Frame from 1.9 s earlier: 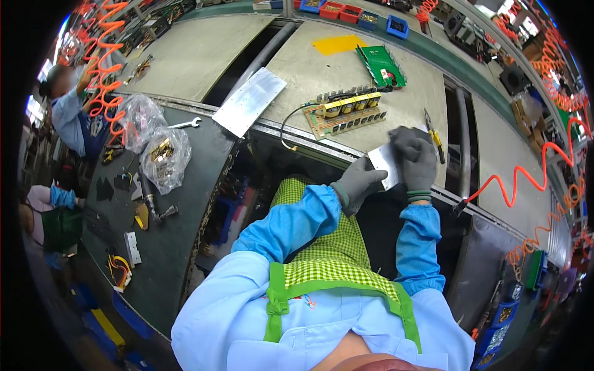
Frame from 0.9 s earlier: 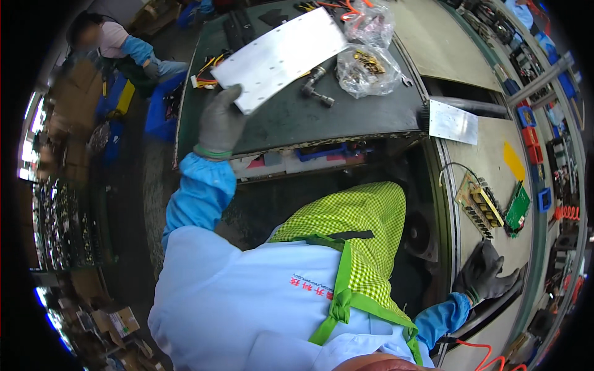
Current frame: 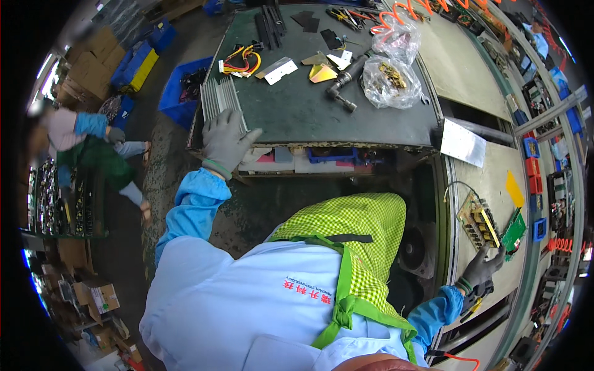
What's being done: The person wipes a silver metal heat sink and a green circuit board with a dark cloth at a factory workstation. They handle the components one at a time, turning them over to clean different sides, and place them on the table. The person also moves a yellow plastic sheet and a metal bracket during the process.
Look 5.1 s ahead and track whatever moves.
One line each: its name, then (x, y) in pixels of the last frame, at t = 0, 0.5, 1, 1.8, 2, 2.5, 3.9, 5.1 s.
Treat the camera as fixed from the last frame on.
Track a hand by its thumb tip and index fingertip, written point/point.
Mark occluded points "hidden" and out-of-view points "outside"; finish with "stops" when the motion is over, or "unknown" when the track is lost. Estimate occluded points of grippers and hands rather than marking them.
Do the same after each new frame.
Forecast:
silver finned heat sink: (463, 143) (463, 143) (459, 143) (420, 176) (436, 156) (327, 101) (220, 102) (223, 105)
left hand: (257, 134)/(242, 119) (449, 161)/(457, 127) (451, 142)/(440, 127) (429, 150)/(456, 133) (433, 113)/(442, 64) (312, 101)/(324, 100) (207, 97)/(212, 103) (206, 104)/(202, 106)
right hand: (489, 244)/(505, 246) (465, 246)/(476, 245) (464, 246)/(473, 244) (428, 213)/(436, 196) (443, 200)/(428, 183) (375, 169)/(362, 145) (388, 180)/(380, 170) (390, 181)/(382, 174)

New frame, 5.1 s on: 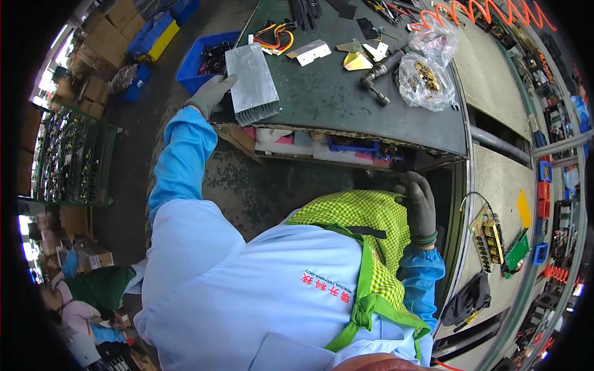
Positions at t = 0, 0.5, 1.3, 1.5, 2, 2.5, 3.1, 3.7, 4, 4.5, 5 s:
silver finned heat sink: (256, 112) (260, 109) (267, 86) (271, 81) (291, 90) (303, 93) (307, 93) (303, 93) (303, 93) (311, 97) (278, 75)
silver finned heat sink: (251, 79) (256, 78) (275, 60) (292, 49) (300, 67) (309, 67) (309, 57) (311, 68) (311, 70) (323, 77) (292, 57)
left hand: (234, 76)/(229, 77) (221, 67)/(234, 76) (245, 76)/(253, 80) (249, 76)/(252, 74) (283, 73)/(293, 73) (294, 82)/(306, 81) (296, 80)/(308, 84) (297, 78)/(310, 84) (299, 77)/(309, 83) (315, 77)/(307, 78) (251, 60)/(276, 56)
right hand: (416, 184)/(408, 175) (377, 166)/(379, 148) (287, 109)/(305, 71) (304, 99)/(321, 75) (316, 122)/(339, 84) (326, 122)/(349, 83) (331, 116)/(357, 78) (330, 123)/(353, 84) (328, 128)/(352, 85) (370, 111)/(381, 102) (376, 123)/(372, 119)

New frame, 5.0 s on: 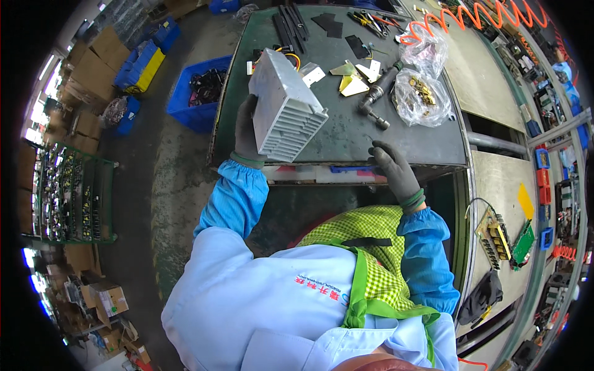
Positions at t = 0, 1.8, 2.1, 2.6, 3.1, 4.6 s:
silver finned heat sink: (278, 116) (229, 105) (248, 103) (272, 89) (263, 88) (263, 88)
silver finned heat sink: (291, 96) (233, 85) (248, 82) (274, 72) (259, 72) (259, 72)
left hand: (247, 100)/(272, 92) (220, 112)/(228, 72) (237, 109)/(249, 67) (262, 92)/(271, 53) (438, 175)/(468, 151) (478, 219)/(481, 196)
right hand: (379, 151)/(373, 144) (418, 214)/(415, 208) (419, 211)/(416, 205) (425, 222)/(422, 216) (455, 250)/(463, 240) (477, 287)/(486, 290)

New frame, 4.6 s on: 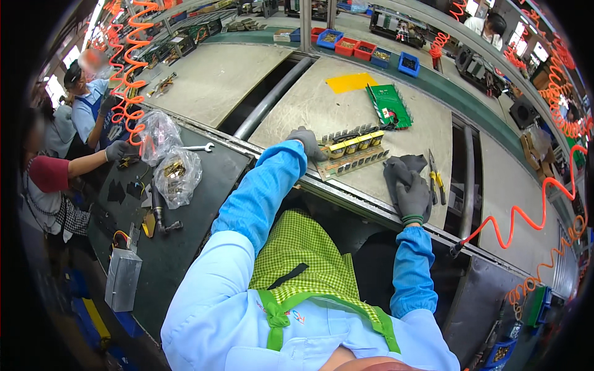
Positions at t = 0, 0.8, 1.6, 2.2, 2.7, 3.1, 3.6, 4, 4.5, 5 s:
yellow plastic sheet: (351, 83) (351, 83) (360, 83) (318, 83) (337, 71) (244, 81) (126, 225) (85, 253) (93, 235) (97, 235)
dark grey cloth: (405, 176) (405, 176) (405, 180) (405, 180) (411, 179) (408, 173) (411, 170) (415, 171) (424, 171) (411, 178)
left hand: (324, 159)/(307, 142) (322, 121)/(312, 109) (344, 99)/(336, 89) (304, 96)/(295, 84) (326, 74)/(320, 71) (234, 124)/(231, 117) (128, 252)/(134, 246) (86, 263)/(87, 259) (92, 251)/(93, 250) (64, 158)/(63, 157)
right hand: (401, 184)/(412, 173) (402, 189)/(414, 177) (404, 197)/(415, 181) (405, 196)/(416, 181) (410, 190)/(420, 178) (408, 182)/(418, 171) (413, 178)/(424, 167) (414, 177)/(428, 166) (420, 176)/(434, 166) (406, 174)/(409, 163)

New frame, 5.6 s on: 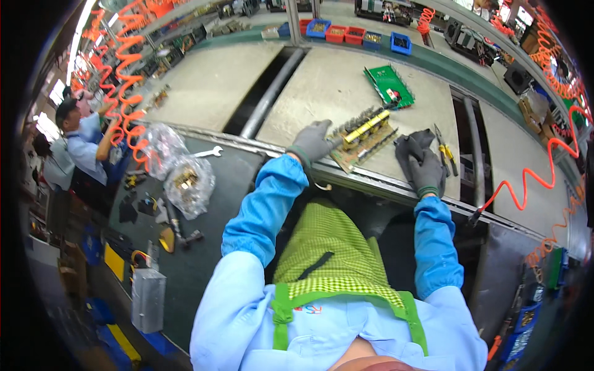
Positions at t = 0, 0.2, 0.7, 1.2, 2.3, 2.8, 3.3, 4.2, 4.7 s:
circuit board with yellow transformers and wires: (362, 137) (363, 139) (367, 139) (371, 126) (369, 119) (381, 117) (382, 113) (377, 112) (384, 114)
dark grey cloth: (415, 150) (421, 153) (414, 151) (416, 144) (398, 151) (383, 148) (380, 142) (371, 144) (379, 148)
left hand: (343, 143)/(328, 121) (345, 155)/(321, 132) (343, 154)/(324, 143) (350, 131)/(332, 114) (348, 121)/(348, 116) (357, 123)/(357, 115) (360, 120)/(357, 113) (361, 123)/(358, 115) (367, 123)/(364, 117)
right hand: (411, 158)/(423, 152) (420, 158)/(428, 158) (404, 156)/(416, 136) (406, 156)/(412, 138) (401, 151)/(404, 137) (370, 155)/(371, 135) (374, 150)/(372, 132) (367, 153)/(363, 136) (378, 159)/(372, 143)

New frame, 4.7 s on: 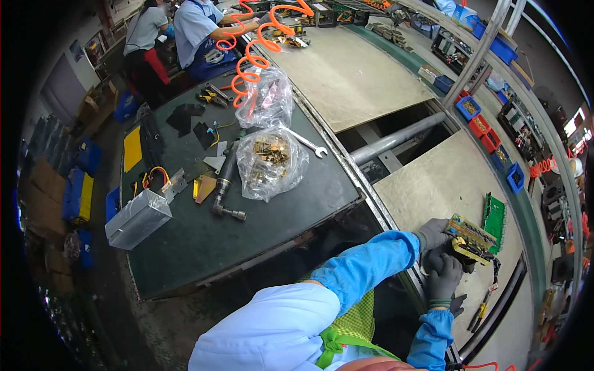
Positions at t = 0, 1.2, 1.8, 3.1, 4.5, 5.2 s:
circuit board with yellow transformers and wires: (471, 239) (470, 239) (465, 240) (452, 237) stops
dark grey cloth: (445, 263) (455, 263) (444, 270) (462, 260) (455, 264) (439, 275)
black pneumatic angle wrench: (225, 178) (225, 178) (225, 178) (225, 178) (551, 76) hidden
left hand: (455, 237)/(455, 228) (455, 236)/(452, 227) (444, 232)/(446, 225) (322, 171)/(313, 144) (549, 47)/(536, 45) unknown
right hand: (437, 271)/(445, 256) (443, 268)/(453, 258) (438, 264)/(450, 253) (446, 256)/(466, 245) (434, 262)/(455, 249) (417, 267)/(436, 255)

